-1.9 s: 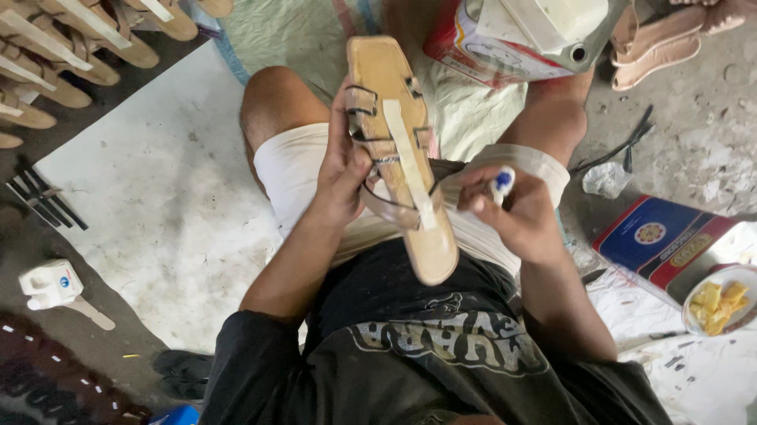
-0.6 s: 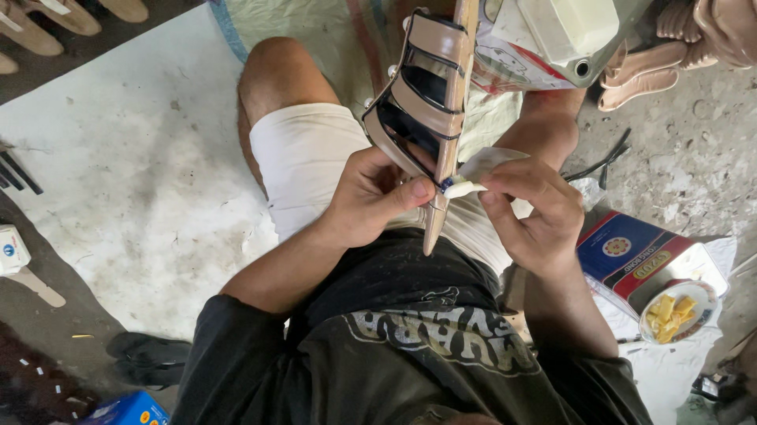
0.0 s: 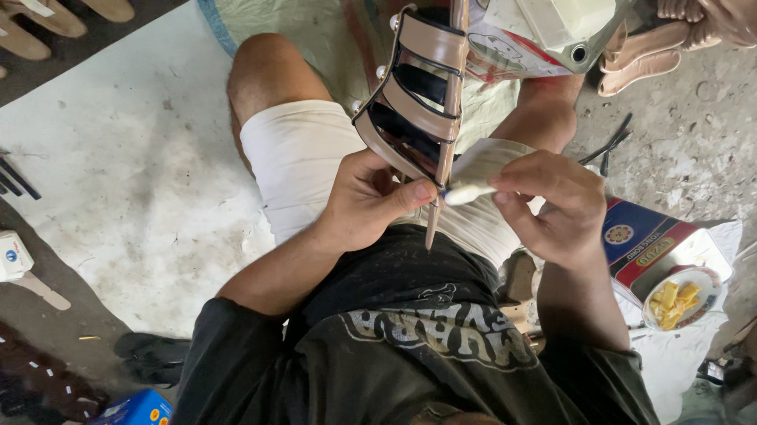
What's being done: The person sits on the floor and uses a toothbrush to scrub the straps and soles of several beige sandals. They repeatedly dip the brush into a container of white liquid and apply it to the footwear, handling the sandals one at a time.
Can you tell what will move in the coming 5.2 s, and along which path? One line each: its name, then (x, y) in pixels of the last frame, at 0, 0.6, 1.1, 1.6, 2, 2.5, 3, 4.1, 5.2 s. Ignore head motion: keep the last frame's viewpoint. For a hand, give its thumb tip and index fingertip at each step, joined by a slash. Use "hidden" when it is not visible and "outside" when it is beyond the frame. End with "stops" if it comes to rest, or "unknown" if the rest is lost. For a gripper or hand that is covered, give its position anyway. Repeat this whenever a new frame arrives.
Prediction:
beige strappy sandal: (428, 104) (391, 118) (400, 91) (410, 109) (394, 109) (410, 116) (402, 116) (389, 113) (408, 119)
white and blue toothbrush: (483, 190) (525, 145) (556, 112) (471, 172) (474, 185) (483, 189) (482, 204) (484, 236) outside
left hand: (423, 190)/(431, 173) (385, 148)/(396, 141) (393, 137)/(407, 134) (409, 160)/(421, 151) (410, 160)/(416, 137) (419, 171)/(429, 155) (409, 169)/(419, 152) (385, 149)/(401, 130) (419, 147)/(399, 92)
right hand: (502, 197)/(501, 189) (590, 3)/(589, 1) (566, 122)/(564, 111) (478, 172)/(480, 165) (487, 188)/(490, 181) (497, 188)/(500, 182) (492, 200)/(496, 195) (468, 239)/(485, 216) outside

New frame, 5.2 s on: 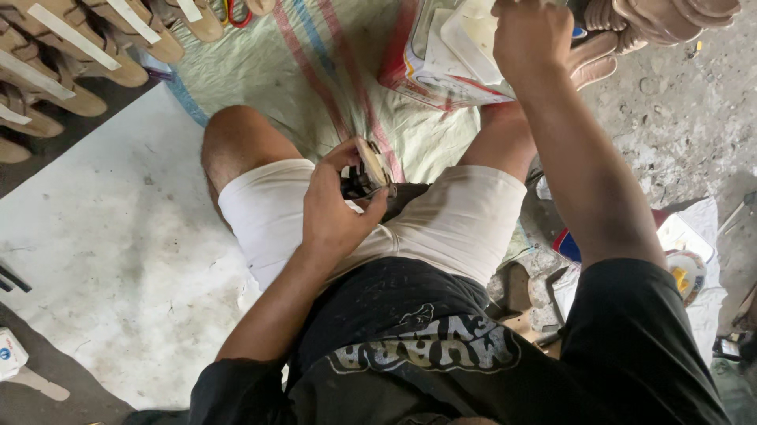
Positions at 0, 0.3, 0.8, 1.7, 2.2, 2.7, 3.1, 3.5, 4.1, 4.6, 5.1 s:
beige strappy sandal: (367, 169) (361, 156) (371, 154) (384, 170) (401, 204) (388, 230) (383, 238) (380, 230) (377, 216) (372, 205) (349, 195)
white and blue toothbrush: (556, 26) (584, 49) (431, 203) (435, 219) (455, 171) (451, 171) (440, 188) (436, 209) (429, 216) (506, 76) (543, 38)
left hand: (382, 192)/(354, 148) (366, 184)/(350, 149) (378, 192)/(357, 195) (391, 201)/(382, 182) (401, 224)/(397, 164) (387, 219)/(394, 157) (383, 216)/(389, 153) (377, 205)/(381, 143) (372, 199)/(363, 142) (338, 164)/(356, 136) (304, 177)/(354, 169)
right hand: (512, 28)/(502, 19) (535, 54)/(531, 50) (443, 211)/(436, 196) (438, 220)/(439, 213) (459, 180)/(461, 170) (451, 175)/(454, 167) (445, 187)/(447, 183) (444, 201)/(446, 198) (430, 214)/(434, 211) (515, 93)/(511, 81) (534, 45)/(524, 41)

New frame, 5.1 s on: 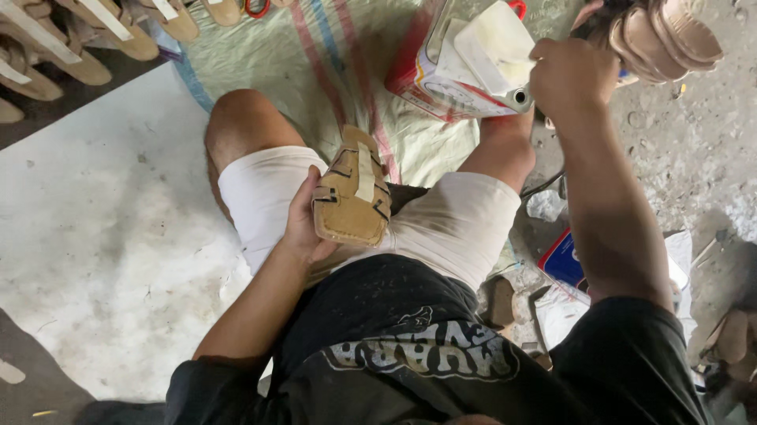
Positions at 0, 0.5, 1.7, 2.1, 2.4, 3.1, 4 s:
beige strappy sandal: (354, 192) (385, 175) (395, 185) (385, 181) (385, 183) (387, 186) (338, 221)
white and blue toothbrush: (556, 61) (453, 204) (451, 216) (443, 235) (442, 242) (436, 230) (391, 218)
left hand: (311, 169)/(361, 167) (386, 210)/(352, 116) (406, 229)/(375, 131) (396, 221)/(359, 127) (397, 221)/(362, 130) (391, 209)/(360, 125) (343, 157)/(393, 189)
right hand: (547, 67)/(537, 63) (459, 206)/(457, 195) (459, 214)/(458, 209) (446, 231)/(447, 227) (448, 234)/(449, 232) (441, 233)/(442, 228) (404, 235)/(402, 194)

